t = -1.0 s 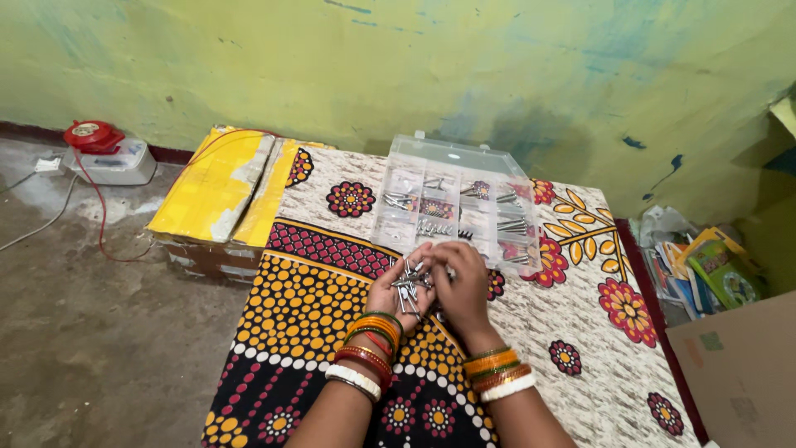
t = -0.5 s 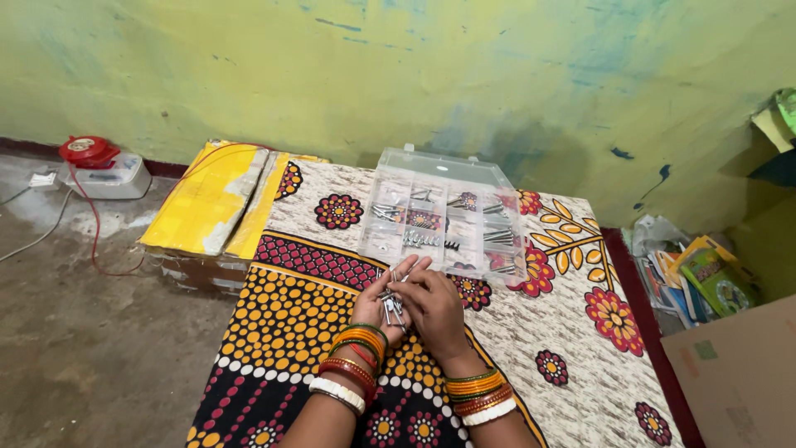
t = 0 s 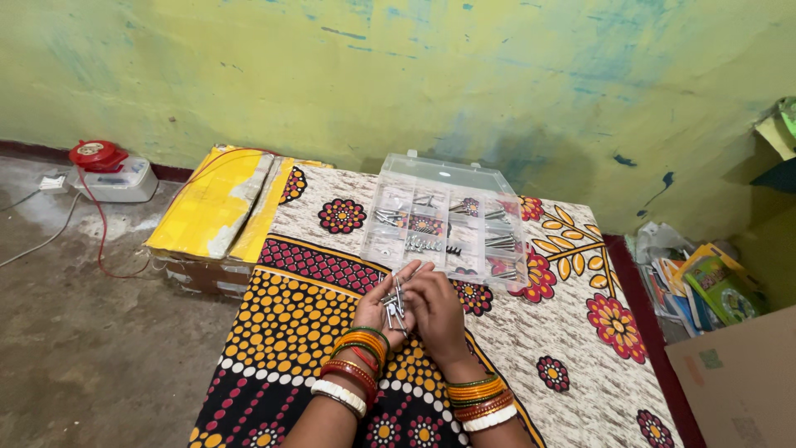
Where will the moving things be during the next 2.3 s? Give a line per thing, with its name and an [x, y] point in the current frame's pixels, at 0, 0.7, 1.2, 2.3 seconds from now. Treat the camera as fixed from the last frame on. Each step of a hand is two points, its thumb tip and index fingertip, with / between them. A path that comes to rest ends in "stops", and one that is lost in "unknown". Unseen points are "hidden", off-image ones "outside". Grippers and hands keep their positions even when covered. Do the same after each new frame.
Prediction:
small metal screw: hidden [441, 273] [446, 197] hidden
right hand: [408, 294]/[409, 287] [443, 275]/[443, 265] [447, 199]/[448, 195] [419, 293]/[421, 280]

